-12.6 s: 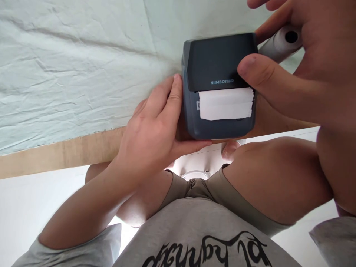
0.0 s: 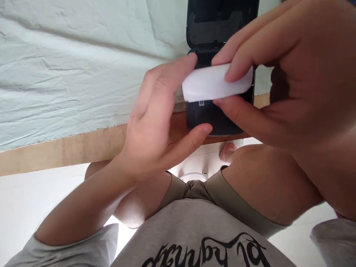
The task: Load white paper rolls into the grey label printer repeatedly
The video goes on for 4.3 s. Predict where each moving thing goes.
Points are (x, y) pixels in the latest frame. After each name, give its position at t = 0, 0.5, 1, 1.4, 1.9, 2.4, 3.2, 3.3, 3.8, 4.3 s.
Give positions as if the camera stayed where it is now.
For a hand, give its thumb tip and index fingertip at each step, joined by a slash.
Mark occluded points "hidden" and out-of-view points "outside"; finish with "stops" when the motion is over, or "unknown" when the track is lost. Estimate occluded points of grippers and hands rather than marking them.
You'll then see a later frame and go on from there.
grey label printer: (218, 108) (219, 89) (220, 88) (220, 89) (220, 89) (220, 91) (219, 93) (219, 93) (218, 82) (219, 79)
white paper roll with narrow core: (218, 82) (230, 55) (226, 54) (221, 62) (218, 66) (217, 76) (215, 78) (215, 78) (216, 86) (215, 81)
left hand: (209, 134)/(216, 64) (207, 142)/(204, 64) (209, 141)/(206, 62) (209, 140)/(207, 62) (209, 142)/(206, 61) (215, 139)/(209, 59) (205, 142)/(207, 72) (205, 139)/(206, 72) (207, 136)/(210, 81) (211, 135)/(217, 89)
right hand: (224, 90)/(224, 86) (230, 72)/(237, 58) (230, 64)/(227, 55) (226, 71)/(231, 64) (222, 66)/(226, 61) (227, 81)/(226, 79) (221, 83)/(224, 79) (223, 79)/(230, 82) (226, 103)/(225, 105) (214, 118)/(222, 113)

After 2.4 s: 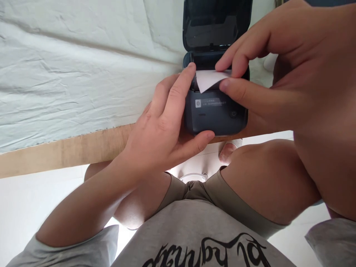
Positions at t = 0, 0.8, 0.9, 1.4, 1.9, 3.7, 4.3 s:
grey label printer: (216, 93) (215, 95) (215, 95) (214, 84) (214, 81) (214, 86) (215, 84)
white paper roll with narrow core: (213, 79) (211, 80) (211, 80) (212, 88) (210, 83) (215, 87) (215, 90)
left hand: (212, 139)/(204, 62) (203, 143)/(203, 74) (202, 140)/(202, 74) (204, 136)/(206, 83) (208, 136)/(214, 91) (200, 131)/(211, 97) (203, 132)/(212, 99)
right hand: (222, 83)/(222, 81) (217, 85)/(220, 81) (219, 81)/(226, 84) (222, 104)/(221, 107) (210, 119)/(218, 114) unknown

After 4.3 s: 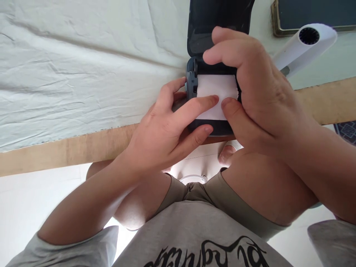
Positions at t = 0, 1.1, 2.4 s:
white paper roll with narrow core: (217, 93) (218, 95) (215, 106)
left hand: (205, 132)/(214, 101) (207, 128)/(213, 103) (214, 143)/(192, 75)
right hand: (220, 101)/(205, 65) (255, 36)/outside (230, 87)/(224, 57)

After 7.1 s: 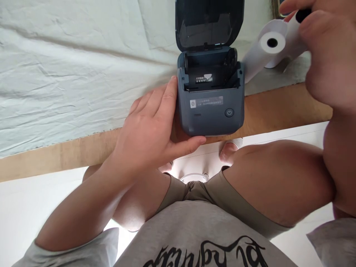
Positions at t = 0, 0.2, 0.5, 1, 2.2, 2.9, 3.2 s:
grey label printer: (211, 89) (211, 88) (211, 88) (210, 91) (210, 96) stops
white paper roll with wide black core: (295, 37) (298, 34) (274, 38) (232, 44) (201, 80) (203, 84) (205, 88)
left hand: (201, 137)/(184, 80) (202, 138)/(184, 79) (201, 138)/(183, 79) (204, 138)/(184, 83) (201, 142)/(188, 70) (202, 138)/(206, 83) (201, 137)/(203, 90)
right hand: (300, 24)/(273, 14) (295, 42)/(275, 8) unknown

